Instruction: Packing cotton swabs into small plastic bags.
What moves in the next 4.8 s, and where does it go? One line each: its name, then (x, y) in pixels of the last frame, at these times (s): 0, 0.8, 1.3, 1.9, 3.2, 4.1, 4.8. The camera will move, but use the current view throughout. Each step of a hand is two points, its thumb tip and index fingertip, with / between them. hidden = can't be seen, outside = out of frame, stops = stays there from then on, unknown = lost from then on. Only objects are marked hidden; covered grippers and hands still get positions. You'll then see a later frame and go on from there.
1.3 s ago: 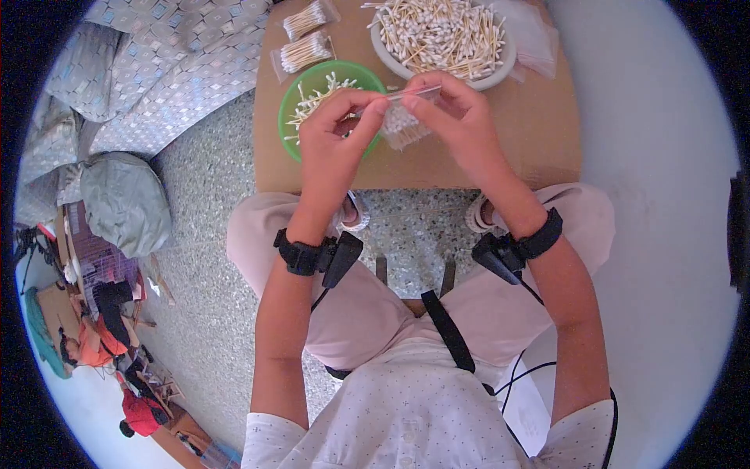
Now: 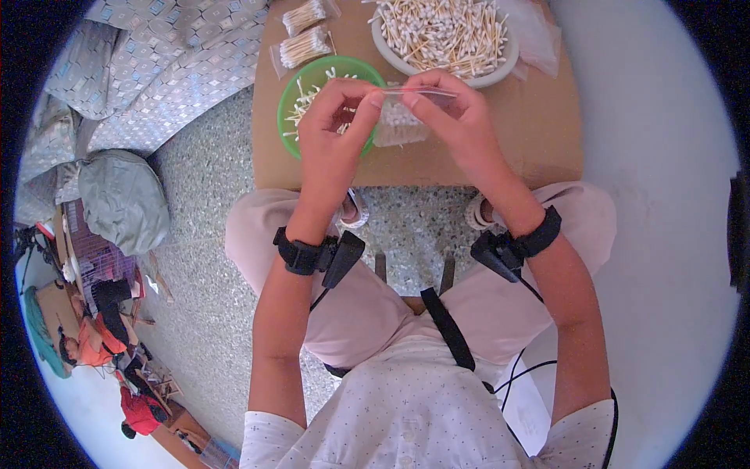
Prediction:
large clear zip bag of cotton swabs: (401, 118) (402, 122) (395, 120) (403, 115) (421, 79) (398, 107) (410, 90)
small clear bag of cotton swabs: (302, 48) (302, 48) (302, 48) (302, 48) (302, 48) (280, 35) (319, 75)
left hand: (377, 100)/(376, 97) (389, 105)/(384, 97) (371, 95)/(368, 90) (421, 130)/(407, 101) (348, 80)/(334, 48) (268, 28)/(298, 19) (315, 58)/(331, 47)
right hand: (406, 101)/(404, 94) (405, 106)/(405, 98) (414, 93)/(414, 87) (423, 92)/(418, 81) (440, 82)/(433, 70) (418, 106)/(407, 95) (421, 93)/(416, 84)

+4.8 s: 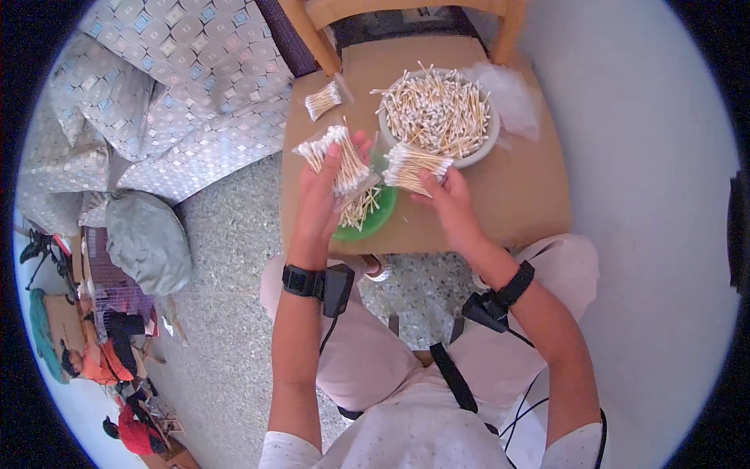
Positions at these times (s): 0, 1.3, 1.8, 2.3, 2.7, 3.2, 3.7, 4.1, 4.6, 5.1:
large clear zip bag of cotton swabs: (414, 168) (411, 182) (400, 206) (377, 212) (389, 192) (439, 147) (431, 155) (442, 158) (433, 168) (415, 181)
small clear bag of cotton swabs: (337, 161) (281, 132) (327, 129) stops
small clear bag of cotton swabs: (325, 98) (325, 98) (323, 99) (306, 93) (265, 165) (313, 176) (306, 180) (293, 136) (324, 103) (319, 109)
left hand: (334, 144)/(346, 132) (252, 121)/(274, 109) (304, 110)/(300, 97) (316, 108)/(295, 100) (233, 156)/(268, 134) (284, 165)/(314, 152) (276, 175)/(308, 159) (294, 126)/(286, 117) (334, 108)/(309, 85) (377, 193)/(370, 171)
right hand: (422, 171)/(419, 161) (436, 176)/(423, 171) (426, 197)/(409, 196) (391, 199)/(374, 197) (412, 188)/(398, 178) (495, 143)/(450, 127) (500, 142)/(446, 128) (468, 152)/(454, 133) (444, 166)/(445, 139) (422, 180)/(422, 147)

